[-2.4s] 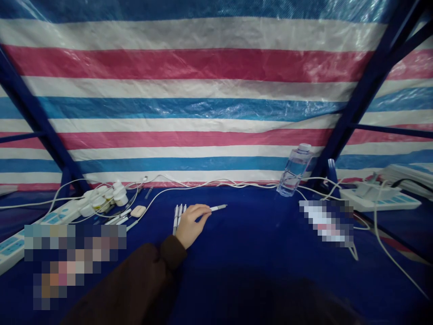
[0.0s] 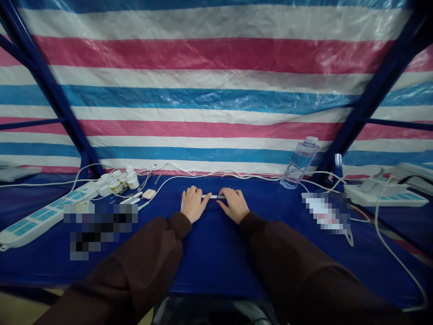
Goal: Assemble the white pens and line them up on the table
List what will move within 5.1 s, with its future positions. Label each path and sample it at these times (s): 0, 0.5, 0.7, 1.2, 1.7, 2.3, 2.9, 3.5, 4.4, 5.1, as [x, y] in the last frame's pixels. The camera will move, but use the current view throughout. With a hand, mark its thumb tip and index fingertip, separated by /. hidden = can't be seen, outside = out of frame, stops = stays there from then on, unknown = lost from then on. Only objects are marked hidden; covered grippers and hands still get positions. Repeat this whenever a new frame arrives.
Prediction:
white pen: [212, 197] [211, 196] [211, 197] [211, 197] [213, 198] [210, 197] [204, 185] [200, 185] stops
gray pen tip with refill: hidden hidden hidden hidden hidden [221, 197] [226, 187] [236, 184] [227, 184] [230, 182]
left hand: [210, 194]/[202, 198] [209, 194]/[202, 198] [209, 194]/[202, 198] [209, 194]/[202, 198] [211, 195]/[203, 199] [208, 193]/[202, 200] [201, 184]/[198, 195] [199, 186]/[200, 187] [197, 185]/[198, 185] [197, 185]/[196, 186]
right hand: [220, 199]/[219, 195] [220, 198]/[217, 193] [222, 198]/[218, 197] [222, 198]/[217, 195] [223, 198]/[221, 198] [226, 197]/[221, 198] [232, 192]/[225, 187] [235, 184]/[234, 183] [235, 188]/[233, 184] [236, 183]/[235, 186]

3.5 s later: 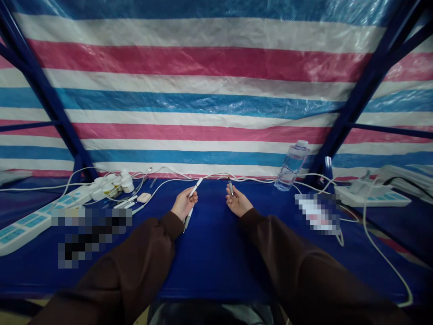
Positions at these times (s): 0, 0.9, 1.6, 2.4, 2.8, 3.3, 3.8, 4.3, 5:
white pen: [195, 188] [194, 185] [193, 185] [201, 187] [206, 191] [207, 193] [207, 192] [206, 192] [214, 195]
gray pen tip with refill: [231, 187] [222, 186] [225, 185] [221, 188] hidden hidden hidden hidden hidden
left hand: [194, 189]/[195, 190] [193, 189]/[194, 188] [192, 188]/[191, 189] [196, 189]/[196, 187] [200, 190]/[199, 191] [201, 191]/[200, 193] [199, 189]/[199, 192] [199, 189]/[200, 192] [207, 198]/[210, 196]
right hand: [230, 186]/[229, 185] [230, 190]/[228, 186] [231, 186]/[230, 188] [227, 187]/[227, 190] [220, 193]/[219, 190] [224, 187]/[227, 202] [223, 187]/[231, 201] [222, 189]/[227, 197] [227, 184]/[236, 199]

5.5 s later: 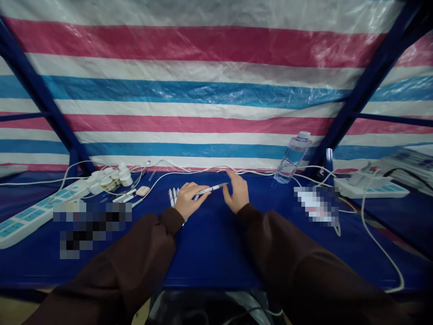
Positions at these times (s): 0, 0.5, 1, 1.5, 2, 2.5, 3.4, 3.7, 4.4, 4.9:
white pen: [211, 189] [224, 185] [225, 185] [223, 193] stops
left hand: [210, 194]/[210, 188] [195, 187]/[189, 180] [158, 194]/[145, 191] [150, 199]/[135, 191] [152, 202]/[135, 194] [152, 201]/[134, 195] [191, 195]/[188, 188] [196, 198]/[191, 190] unknown
right hand: [223, 186]/[223, 174] [218, 189]/[237, 169] [224, 183]/[243, 171] [226, 182]/[229, 175] stops

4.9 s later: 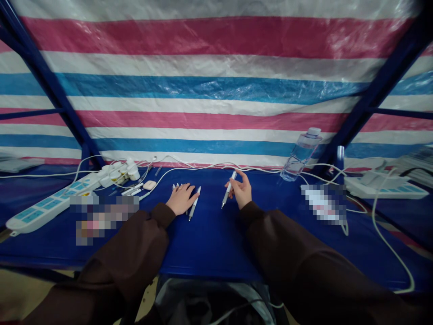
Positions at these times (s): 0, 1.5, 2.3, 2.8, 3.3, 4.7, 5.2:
white pen: [229, 189] [227, 193] [222, 200] [221, 202] stops
white pen: [195, 203] [195, 203] [195, 203] [195, 203] [195, 203] [197, 192] [204, 188]
left hand: [198, 194]/[196, 187] [195, 193]/[189, 186] [192, 191]/[186, 187] [160, 187]/[144, 185] [156, 186]/[140, 185] [202, 188]/[196, 191] [204, 190]/[207, 188]
right hand: [230, 178]/[235, 170] [227, 179]/[230, 173] [220, 188]/[219, 181] [221, 190]/[221, 186] [221, 190]/[221, 188] [221, 189]/[223, 183] [226, 186]/[220, 173]

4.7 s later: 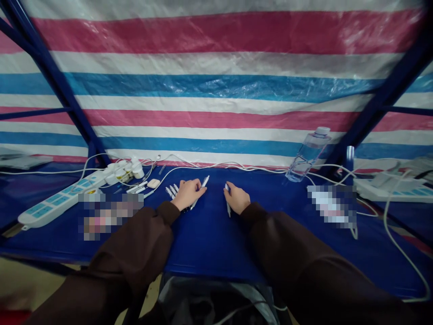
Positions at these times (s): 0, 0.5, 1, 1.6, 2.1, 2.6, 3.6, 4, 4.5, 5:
white pen: [200, 191] [208, 187] [209, 186] [211, 187] [212, 185] [209, 182] [211, 186] stops
left hand: [206, 187]/[200, 191] [208, 189]/[210, 187] [204, 186]/[205, 185] [207, 189]/[206, 188] [207, 187]/[207, 186] [204, 184]/[205, 181] [206, 186]/[207, 185] stops
right hand: [225, 189]/[227, 182] [230, 186]/[224, 172] [223, 189]/[215, 183] [224, 188]/[216, 185] [223, 187]/[220, 182] [223, 188]/[223, 181] [227, 185]/[222, 175] [224, 190]/[214, 183] [220, 191]/[213, 183] [224, 189]/[216, 186]

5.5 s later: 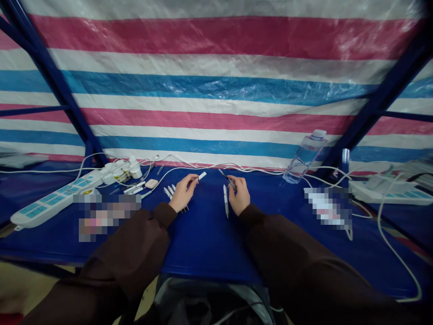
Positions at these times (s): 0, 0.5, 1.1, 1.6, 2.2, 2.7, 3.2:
gray pen tip with refill: [227, 178] [236, 177] [233, 178] [230, 179] [224, 185] stops
right hand: [231, 185]/[227, 176] [235, 181]/[237, 175] [232, 182]/[235, 176] [229, 184]/[230, 177] [228, 188]/[224, 184] stops

